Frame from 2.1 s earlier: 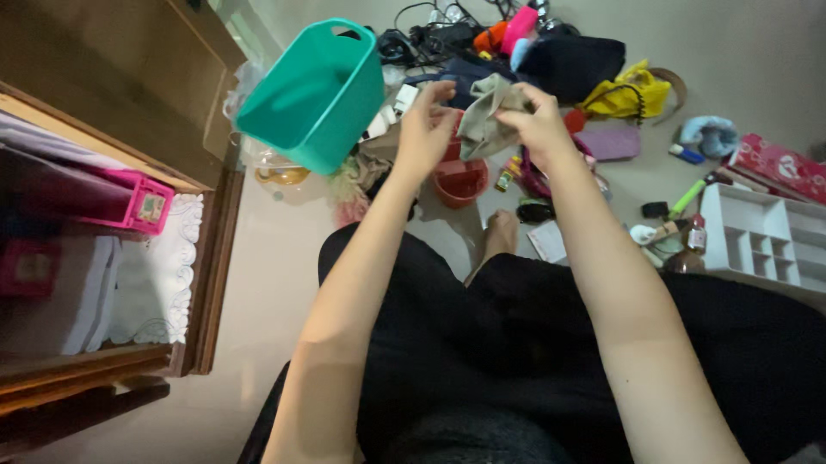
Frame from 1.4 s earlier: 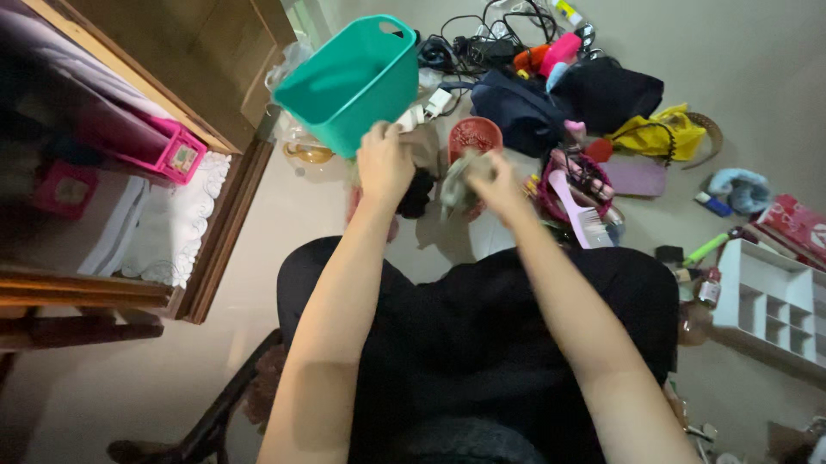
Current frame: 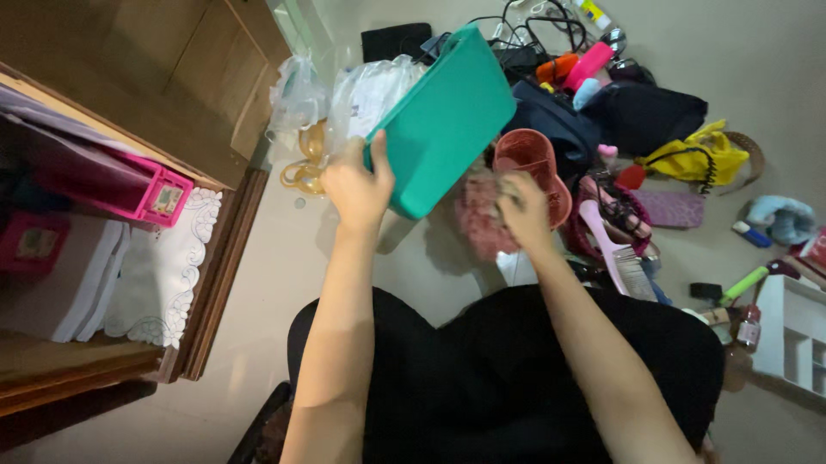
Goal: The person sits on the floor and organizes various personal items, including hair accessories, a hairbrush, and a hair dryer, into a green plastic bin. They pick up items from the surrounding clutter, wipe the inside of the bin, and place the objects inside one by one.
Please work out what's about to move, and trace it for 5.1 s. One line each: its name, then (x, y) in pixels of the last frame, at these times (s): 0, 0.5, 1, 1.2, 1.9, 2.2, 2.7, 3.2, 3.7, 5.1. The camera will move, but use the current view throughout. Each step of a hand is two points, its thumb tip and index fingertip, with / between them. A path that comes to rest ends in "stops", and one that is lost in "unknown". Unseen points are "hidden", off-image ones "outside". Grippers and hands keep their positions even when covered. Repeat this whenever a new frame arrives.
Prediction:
green plastic bin: (445, 122) (440, 175) (441, 191) (437, 186) (433, 190) (438, 179) (360, 226) (378, 208) (392, 212) (418, 217)
grey-beige cloth: (497, 191) (535, 178) (440, 175) (462, 158) (473, 153) (423, 210) (437, 208) (432, 187) (413, 169) (414, 175)
fluffy pink duster: (483, 217) (504, 267) stops
left hand: (378, 133)/(369, 160) (387, 160)/(381, 175) (359, 166)/(380, 186) (352, 166)/(375, 180) (372, 164)/(372, 184) (363, 168)/(365, 181) (417, 149)/(405, 166) (407, 149)/(399, 178) (370, 154)/(374, 188) (352, 164)/(352, 181)
right hand: (505, 197)/(504, 180) (565, 171)/(557, 144) (439, 186)/(443, 174) (462, 160)/(469, 143) (465, 164)/(472, 151) (429, 230)/(423, 218) (436, 220)/(441, 191) (429, 209)/(425, 187) (410, 205)/(397, 191) (390, 222)/(403, 183)

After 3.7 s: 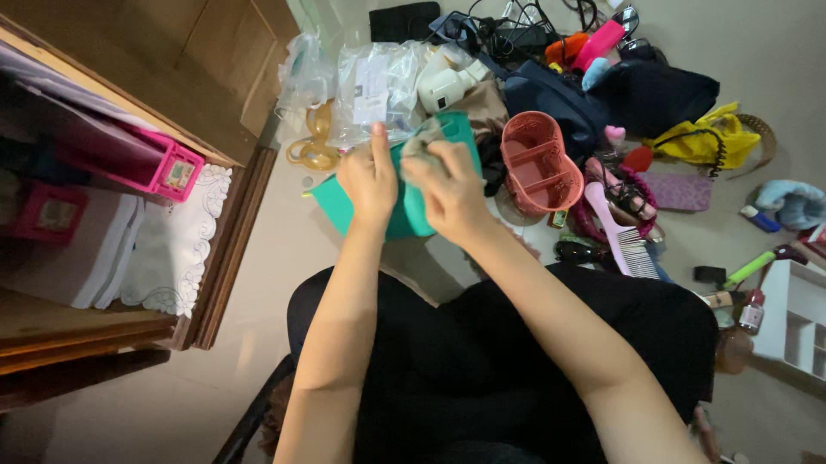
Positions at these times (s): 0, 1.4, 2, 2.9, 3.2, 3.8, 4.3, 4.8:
green plastic bin: (400, 187) (426, 194) (414, 194) (380, 197) (395, 158) (336, 138) (374, 213) (400, 208)
grey-beige cloth: (422, 142) (423, 148) (485, 142) (473, 178) (480, 156) (419, 219) (504, 213) (513, 187)
left hand: (379, 127)/(383, 163) (361, 139)/(361, 156) (379, 141)/(351, 167) (455, 160)/(429, 161) (368, 119)/(362, 136) (261, 129)/(289, 140) (459, 202)/(432, 211) (386, 171)/(371, 161)
right hand: (418, 178)/(406, 162) (398, 194)/(412, 155) (487, 160)/(487, 159) (463, 191)/(473, 169) (483, 171)/(488, 144) (439, 238)/(416, 223) (531, 201)/(529, 185) (534, 172)/(535, 155)

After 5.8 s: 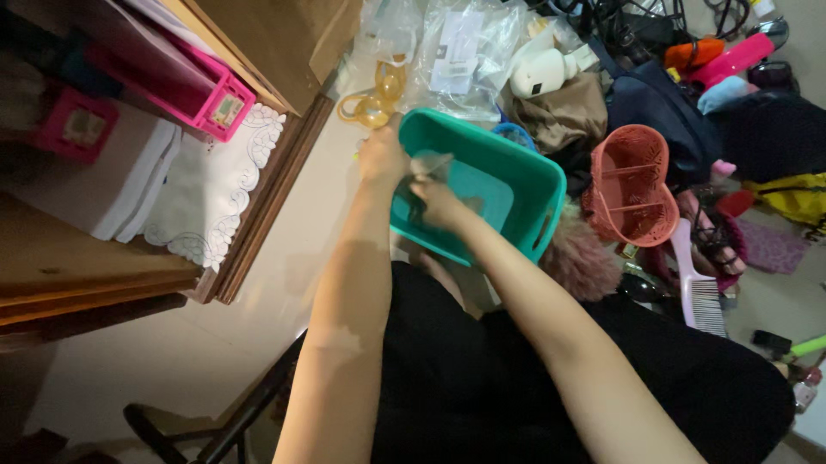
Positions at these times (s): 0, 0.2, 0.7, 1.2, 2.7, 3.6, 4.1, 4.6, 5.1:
green plastic bin: (475, 188) (476, 186) (480, 191) (485, 190) (483, 193) (479, 186) (486, 183) (475, 176) (516, 122)
grey-beige cloth: (429, 171) (413, 194) (423, 176) (449, 159) (445, 164) (413, 171) (422, 161) (445, 225) (495, 220)
left hand: (398, 148)/(399, 120) (400, 147)/(401, 117) (408, 158)/(405, 126) (413, 158)/(407, 123) (407, 153)/(408, 130) (398, 122)/(401, 129) (417, 131)/(407, 118) (398, 135)/(390, 125) (429, 103)/(361, 70)
right hand: (418, 210)/(410, 194) (423, 227)/(413, 215) (431, 204)/(411, 187) (454, 179)/(450, 161) (454, 178)/(446, 162) (404, 174)/(404, 166) (416, 163)/(419, 151) (441, 264)/(436, 215) (481, 217)/(492, 202)

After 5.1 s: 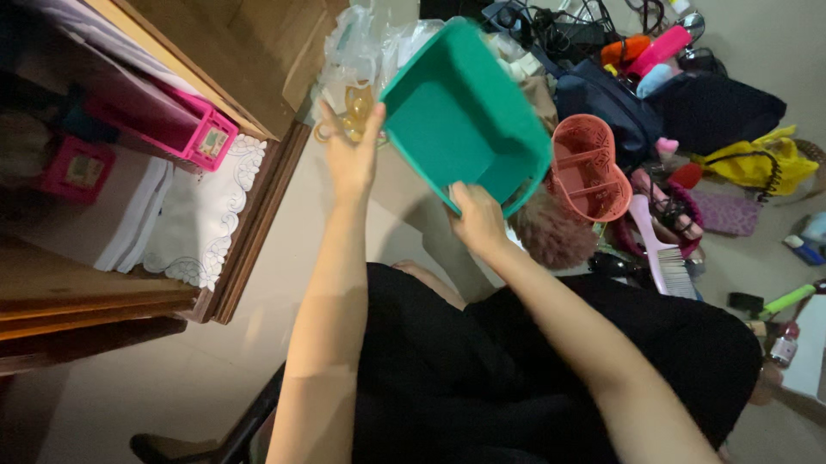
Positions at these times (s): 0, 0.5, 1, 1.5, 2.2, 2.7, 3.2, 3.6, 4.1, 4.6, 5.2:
green plastic bin: (465, 122) (476, 146) (467, 124) (460, 103) (480, 110) (489, 127) (508, 138) (483, 135) (463, 127) (443, 72) (470, 147)
grey-beige cloth: (460, 210) (463, 139) (426, 180) (436, 188) (466, 181) (431, 181) (436, 177) (525, 147) (476, 181) (522, 195) (522, 195)
left hand: (384, 112)/(324, 91) (424, 151)/(419, 148) (410, 134)/(401, 136) (418, 138)/(393, 116) (410, 139)/(400, 129) (410, 162)/(409, 139) (415, 161)/(415, 129) (399, 151)/(392, 108) (377, 152)/(366, 125) (355, 140)/(331, 82) (380, 212)/(384, 180)
right hand: (447, 209)/(454, 194) (466, 138)/(465, 124) (418, 181)/(428, 182) (433, 203)/(428, 191) (475, 193)/(464, 177) (447, 201)/(432, 167) (435, 189)/(437, 163) (518, 169)/(516, 161) (472, 220)/(465, 210) (529, 158)/(576, 125) (539, 170)/(553, 144)

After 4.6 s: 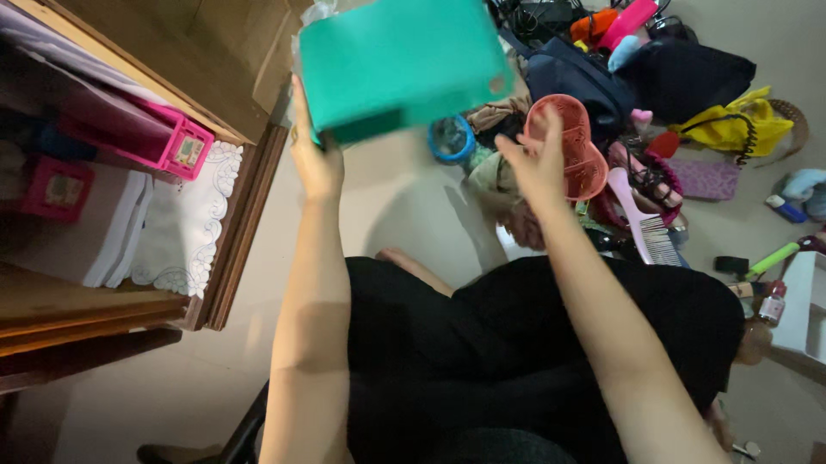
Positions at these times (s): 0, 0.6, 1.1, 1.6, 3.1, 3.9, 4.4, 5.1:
green plastic bin: (403, 64) (441, 138) (415, 140) (398, 178) (416, 177) stops
pink hair iron with black cord: (648, 178) (648, 178) (648, 178) (648, 178) (696, 148) (745, 157) (680, 161) (692, 169)
left hand: (324, 140)/(293, 84) (360, 211)/(361, 178) (289, 126)/(321, 125) (317, 151)/(329, 149) (609, 185)/(613, 175) (656, 147)/(684, 173) (655, 171)/(646, 168) (653, 174)/(636, 157)
right hand: (500, 145)/(543, 108) (509, 156)/(521, 129) (498, 135)/(504, 137) (466, 173)/(477, 179) (683, 172)/(687, 174) (733, 159)/(704, 158) (628, 191)/(648, 162) (634, 190)/(646, 167)

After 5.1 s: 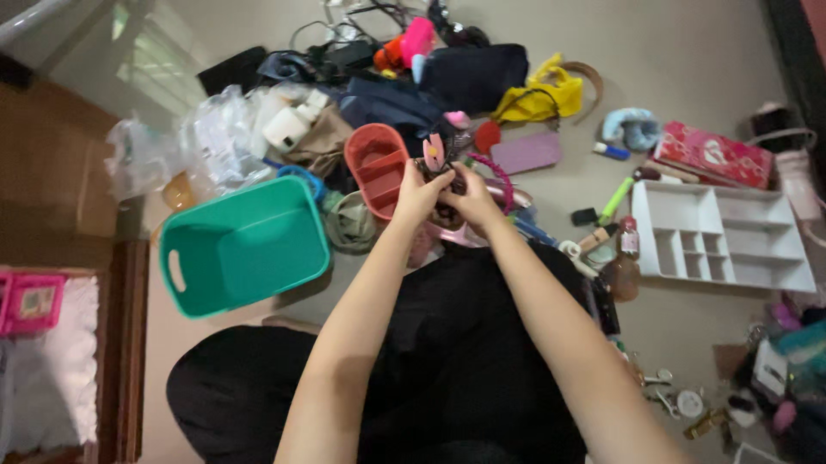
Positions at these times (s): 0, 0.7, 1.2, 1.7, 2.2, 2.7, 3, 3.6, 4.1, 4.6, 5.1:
pink hair iron with black cord: (441, 169) (216, 256) (233, 244) (247, 252) stops
pink hair dryer brush: (790, 161) (790, 161) (790, 161) (790, 161) (790, 161) (790, 161) (790, 161) (799, 163) (753, 58) (461, 144) (378, 188)
left hand: (449, 172)/(434, 162) (170, 236)/(164, 235) (250, 265)/(255, 244) (246, 222)/(232, 219) (546, 173)/(542, 143) (633, 230)/(644, 200) (636, 225)/(640, 192) (647, 240)/(650, 204) (624, 209)/(622, 181) (471, 170)/(460, 146) (399, 211)/(375, 194)
right hand: (434, 193)/(438, 170) (250, 247)/(238, 234) (260, 249)/(259, 235) (271, 220)/(269, 209) (552, 176)/(560, 169) (736, 218)/(759, 210) (764, 191)/outside (754, 200)/(815, 196) (694, 108)/(709, 94) (463, 185)/(449, 180) (403, 137)/(408, 102)

